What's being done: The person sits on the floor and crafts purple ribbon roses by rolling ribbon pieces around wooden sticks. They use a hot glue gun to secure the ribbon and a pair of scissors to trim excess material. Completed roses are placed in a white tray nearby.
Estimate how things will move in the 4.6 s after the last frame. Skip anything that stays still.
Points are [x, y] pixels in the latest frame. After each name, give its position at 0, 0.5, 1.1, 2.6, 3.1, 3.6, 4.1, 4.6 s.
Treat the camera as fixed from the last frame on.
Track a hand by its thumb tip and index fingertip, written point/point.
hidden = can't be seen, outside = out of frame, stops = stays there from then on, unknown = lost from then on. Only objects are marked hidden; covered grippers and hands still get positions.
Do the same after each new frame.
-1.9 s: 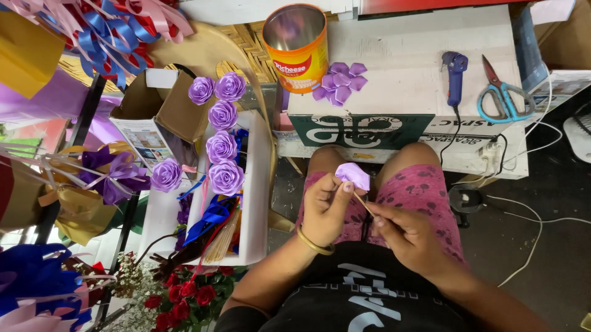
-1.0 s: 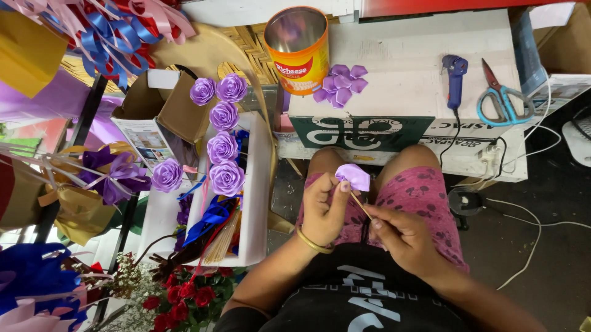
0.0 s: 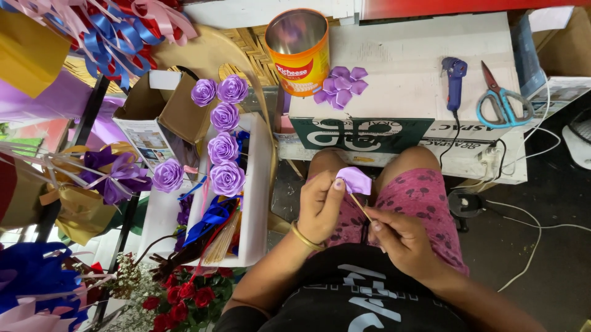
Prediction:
purple ribbon petal on wooden stick: [355, 182] [350, 184] [356, 180] [393, 151] [385, 168] [367, 159] [384, 178] [379, 175]
left hand: [340, 181]/[344, 195] [336, 180]/[334, 200] [347, 183]/[361, 193] [370, 170]/[380, 169] [368, 177]/[379, 183] [357, 176]/[372, 184] [369, 189]/[381, 184] [362, 183]/[370, 177]
right hand: [374, 227]/[366, 210] [369, 229]/[361, 212] [373, 225]/[364, 208] [411, 192]/[405, 175] [394, 212]/[388, 198] [399, 206]/[398, 181] [390, 183]/[389, 196] [384, 183]/[393, 201]

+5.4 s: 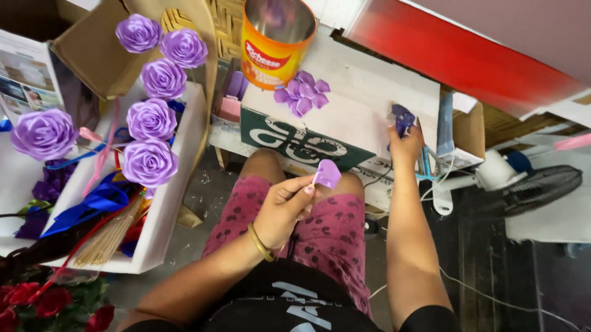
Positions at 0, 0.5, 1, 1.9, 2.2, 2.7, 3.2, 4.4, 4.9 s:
purple ribbon petal on wooden stick: [326, 174] [318, 161] [319, 166] [314, 164] [314, 169] [313, 174] [334, 188] [338, 201] [342, 205]
blue hot glue gun: [402, 120] [415, 134] [381, 198] [384, 194] [421, 139] [403, 120] [401, 127] stops
left hand: [313, 187]/[320, 173] [304, 175]/[310, 161] [303, 183]/[309, 167] [300, 179]/[307, 165] [298, 180]/[306, 166] [296, 183]/[304, 173] [315, 198]/[322, 188] [328, 208]/[330, 196] [333, 213]/[332, 202]
right hand: [391, 124]/[407, 125] [403, 141]/[397, 143] [366, 207]/[379, 203] [370, 205]/[385, 200] [412, 148]/[411, 145] [398, 125]/[400, 132] [350, 196]/[336, 195] [344, 210]/[341, 225] [334, 215]/[337, 215]

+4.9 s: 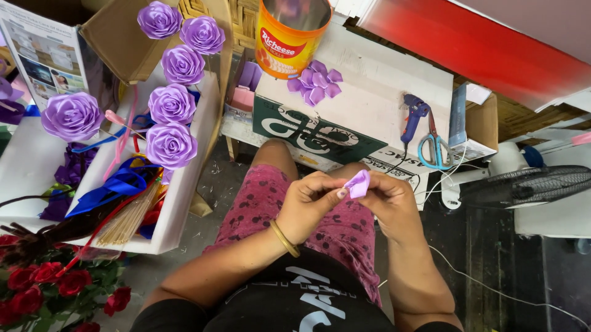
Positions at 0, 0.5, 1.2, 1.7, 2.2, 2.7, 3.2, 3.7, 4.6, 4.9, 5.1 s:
purple ribbon petal on wooden stick: [357, 184] [358, 187] [362, 188] [359, 195] [360, 196] [350, 200] [337, 211] [349, 217] [356, 223] [352, 232] [352, 227]
left hand: [349, 192]/[348, 181] [350, 198]/[348, 190] [346, 202]/[351, 196] [347, 207]/[348, 200] [347, 209]/[349, 205] [339, 208]/[342, 204] [341, 193]/[342, 203] [354, 222]/[355, 214] [357, 218]/[367, 210] [359, 226]/[365, 226] [353, 216]/[359, 219]
right hand: [349, 194]/[353, 194] [344, 195]/[352, 196] [348, 195]/[356, 196] [345, 201]/[351, 200] [343, 201]/[348, 203] [333, 202]/[338, 202] [328, 216]/[346, 223] [332, 228]/[353, 233] [335, 234]/[345, 231] [336, 240]/[349, 239] [339, 238]/[350, 238]

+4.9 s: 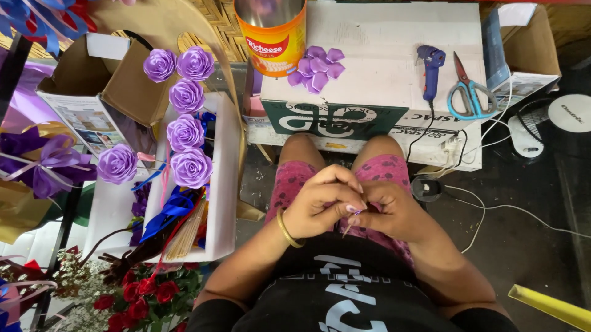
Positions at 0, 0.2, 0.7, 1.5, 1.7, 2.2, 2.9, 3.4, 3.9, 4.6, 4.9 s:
purple ribbon petal on wooden stick: [356, 211] [358, 207] [354, 205] [376, 194] [374, 198] stops
left hand: [358, 205]/[365, 204] [350, 196]/[358, 197] [366, 204]/[369, 192] [328, 192]/[317, 162] [315, 208]/[302, 179] [313, 205]/[291, 177] [313, 205]/[291, 177] unknown
right hand: [342, 222]/[356, 219] [345, 220]/[358, 218] [341, 212]/[353, 216] [358, 201]/[365, 202] [358, 203]/[364, 202] [363, 200]/[366, 200] [360, 200]/[364, 200] stops

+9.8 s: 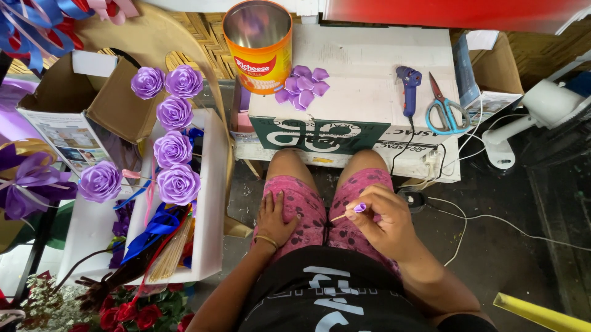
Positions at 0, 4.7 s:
purple ribbon petal on wooden stick: [359, 207] [343, 203]
left hand: [300, 217]/[281, 191] [272, 237]/[264, 210]

